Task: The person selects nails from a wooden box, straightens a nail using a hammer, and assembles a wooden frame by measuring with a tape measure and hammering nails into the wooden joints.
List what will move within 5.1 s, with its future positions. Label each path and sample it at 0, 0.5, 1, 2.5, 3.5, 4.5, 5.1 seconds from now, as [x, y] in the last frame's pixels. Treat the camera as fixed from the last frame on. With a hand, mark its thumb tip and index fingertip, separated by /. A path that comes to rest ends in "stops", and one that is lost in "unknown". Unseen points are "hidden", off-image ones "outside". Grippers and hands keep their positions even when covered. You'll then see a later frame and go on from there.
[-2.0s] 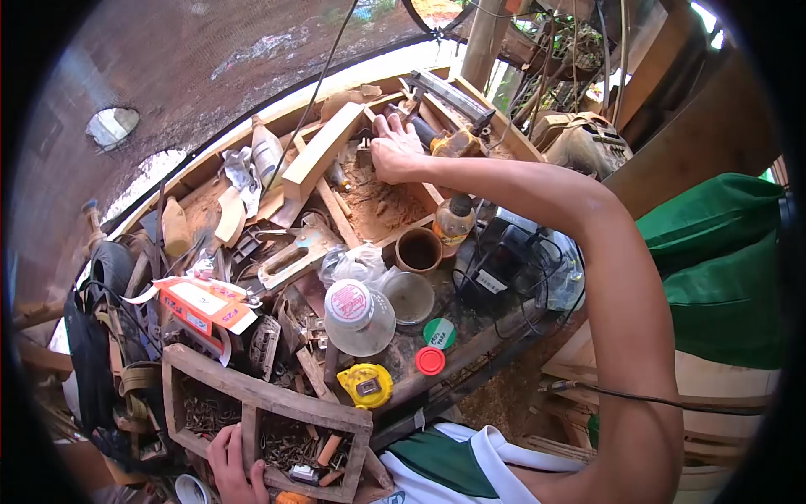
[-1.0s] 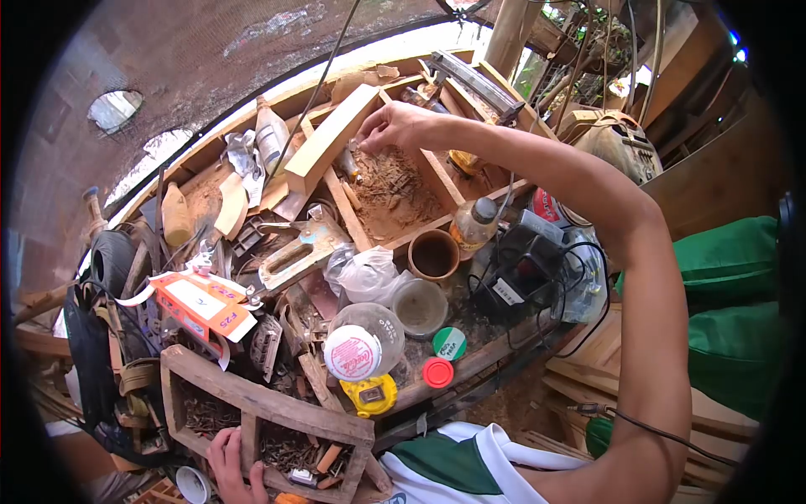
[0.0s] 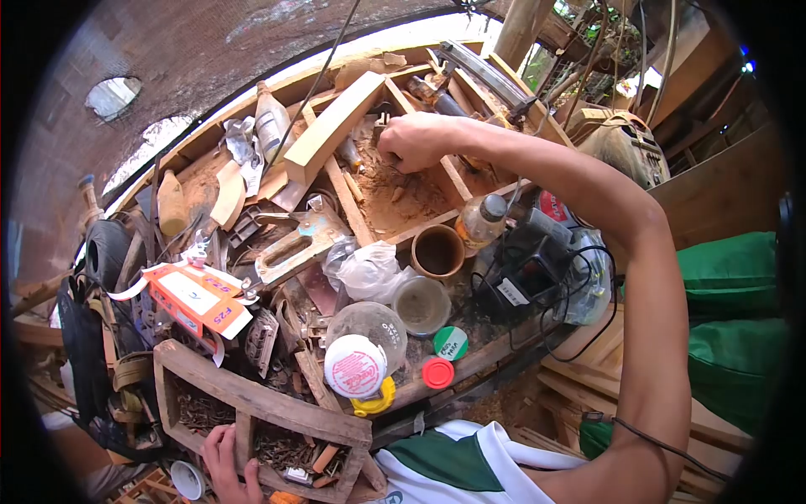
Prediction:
left hand: [254, 463]/[233, 429] [256, 470]/[234, 434] [251, 483]/[231, 460] outside outside outside outside
right hand: [404, 160]/[398, 157] [352, 163]/[353, 158] [353, 156]/[362, 152] outside outside outside outside

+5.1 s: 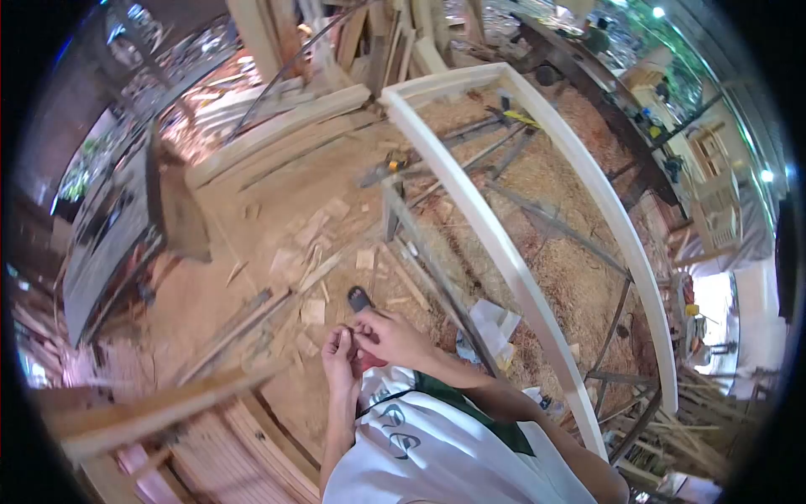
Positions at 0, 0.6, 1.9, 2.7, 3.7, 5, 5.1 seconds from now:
claw hammer with wooden handle: hidden hidden [234, 92] [138, 172] [138, 196] [127, 207] [132, 209]
left hand: [344, 331]/[348, 329] [278, 159]/[279, 159] [125, 230]/[126, 235] [129, 232]/[125, 231] stops
right hand: [360, 334]/[359, 319] [445, 120]/[450, 117] [237, 105]/[240, 100] [143, 171]/[145, 171] [142, 188]/[144, 189] [133, 198]/[127, 202] [137, 199]/[133, 204]

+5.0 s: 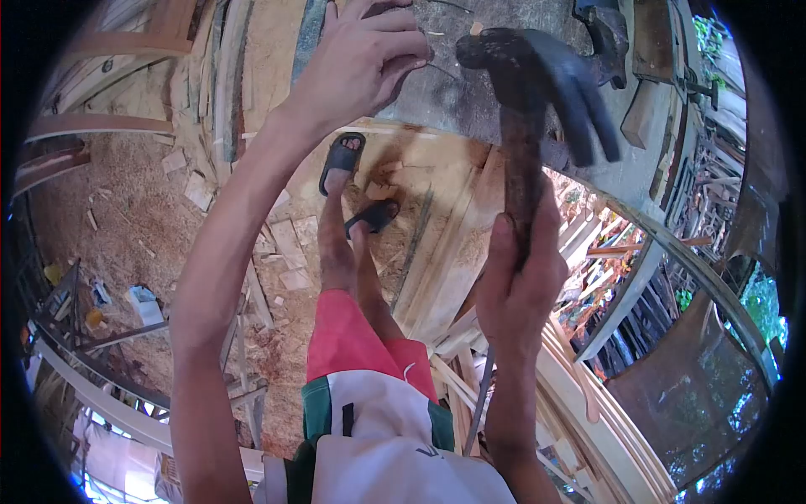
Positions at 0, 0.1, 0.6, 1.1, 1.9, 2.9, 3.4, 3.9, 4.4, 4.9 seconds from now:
claw hammer with wooden handle: [523, 139] [490, 139] [519, 134] [506, 139] [514, 153] [543, 260] [529, 183] [513, 141] [485, 141] [514, 166]
thin metal nail: [442, 71] [433, 66] [441, 70] [441, 72] [438, 65] [539, 66] stops
thin metal nail: hidden hidden hidden hidden hidden [446, 35] [427, 60] [442, 69] [433, 65] [443, 69]
left hand: [424, 64]/[420, 62] [426, 63]/[420, 61] [421, 61]/[418, 61] [416, 62]/[417, 61] [423, 63]/[429, 58] [428, 38]/[431, 30] [409, 62]/[412, 50] [409, 64]/[411, 52] [410, 63]/[413, 52] [423, 68]/[428, 57]
right hand: [496, 213]/[532, 162] [484, 209]/[511, 159] [501, 213]/[534, 161] [489, 213]/[524, 164] [502, 213]/[529, 172] [525, 301]/[537, 276] [519, 240]/[537, 196] [494, 210]/[522, 149] [481, 201]/[520, 145] [501, 226]/[536, 169]

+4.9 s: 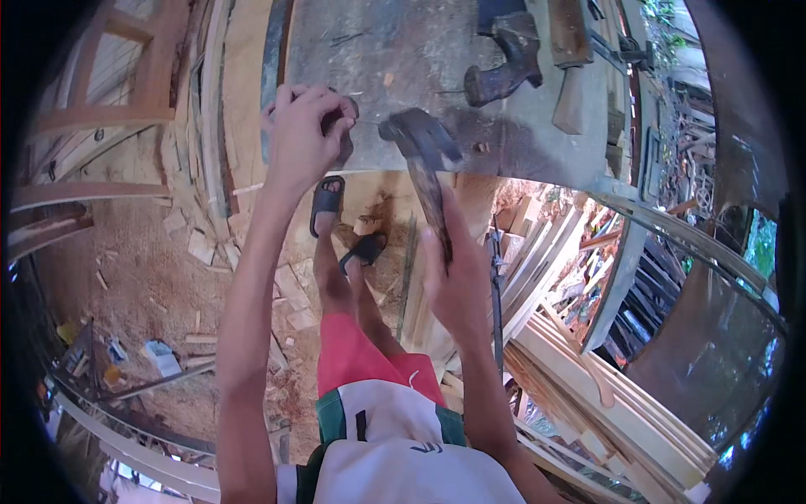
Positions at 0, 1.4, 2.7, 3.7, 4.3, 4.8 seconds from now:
claw hammer with wooden handle: [427, 186] [439, 206] [447, 188] [417, 165] [406, 167] [401, 175]
right hand: [426, 236]/[446, 184] [437, 246]/[458, 198] [442, 235]/[461, 192] [420, 214]/[435, 161] [410, 213]/[430, 166] [402, 213]/[422, 169]

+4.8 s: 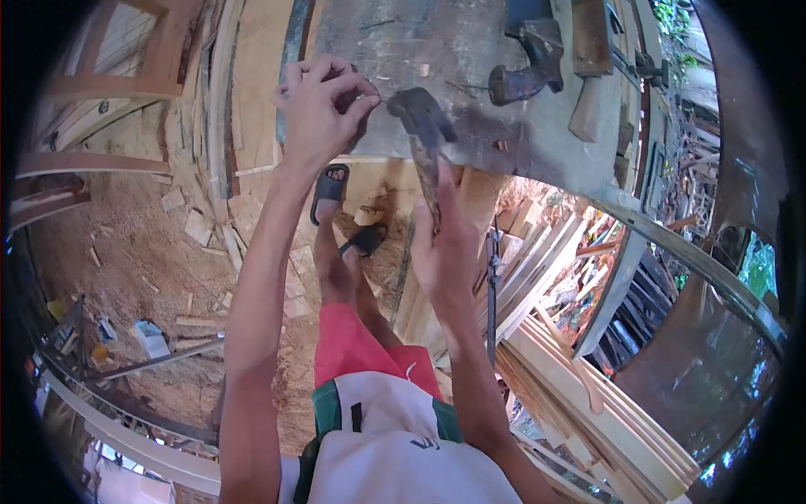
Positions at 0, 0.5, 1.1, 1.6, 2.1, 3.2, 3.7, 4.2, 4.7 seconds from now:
claw hammer with wooden handle: [426, 164] [489, 275] [476, 247] [482, 199] [460, 159] [429, 159] [460, 223] [463, 180] [476, 216]
thin metal nail: [384, 101] [477, 85] hidden hidden hidden hidden hidden hidden hidden
thin metal nail: [378, 24] hidden hidden [385, 85] stops
left hand: [373, 103]/[366, 94] [458, 85]/[458, 72] [364, 70]/[365, 68] [364, 78]/[309, 45] [368, 84]/[309, 48] [359, 80]/[317, 50] [364, 82]/[316, 47] [362, 86]/[319, 53] [371, 91]/[362, 83]
right hand: [423, 201]/[447, 159] [481, 306]/[497, 280] [465, 284]/[484, 250] [470, 244]/[492, 205] [455, 203]/[479, 149] [429, 202]/[452, 149] [456, 265]/[478, 223] [456, 223]/[484, 172] [469, 258]/[494, 218]

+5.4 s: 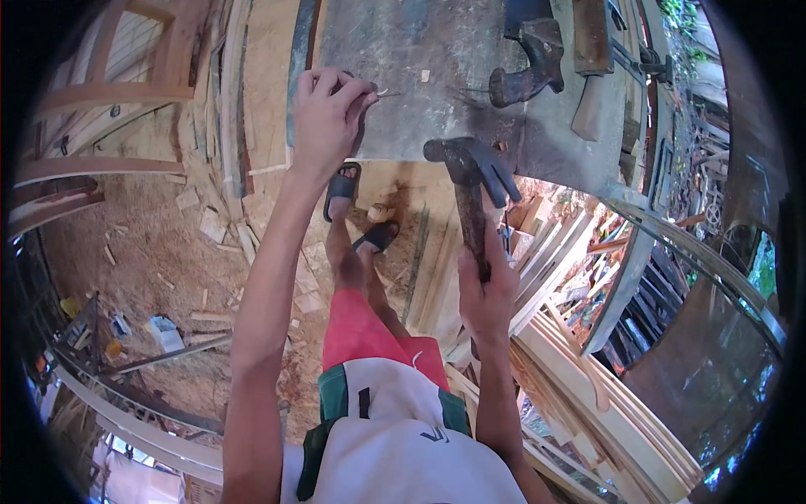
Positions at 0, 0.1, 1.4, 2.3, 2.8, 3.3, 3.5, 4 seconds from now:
claw hammer with wooden handle: [470, 208] [470, 194] [417, 135] [456, 295] [474, 307] [509, 295] [524, 296] [446, 376]
thin metal nail: [388, 94] [389, 97] hidden [407, 80] hidden hidden hidden hidden
left hand: [374, 99]/[364, 89] [370, 96]/[359, 85] [363, 95]/[348, 74] [397, 86]/[395, 74] [475, 102]/[476, 93] [485, 101]/[488, 102] [476, 82]/[461, 70] [427, 391]/[430, 381]
right hand: [463, 249]/[488, 211] [463, 237]/[488, 198] [428, 180]/[435, 134] [450, 323]/[464, 294] [464, 333]/[480, 308] [501, 333]/[511, 307] [523, 325]/[534, 300] [444, 397]/[450, 356]

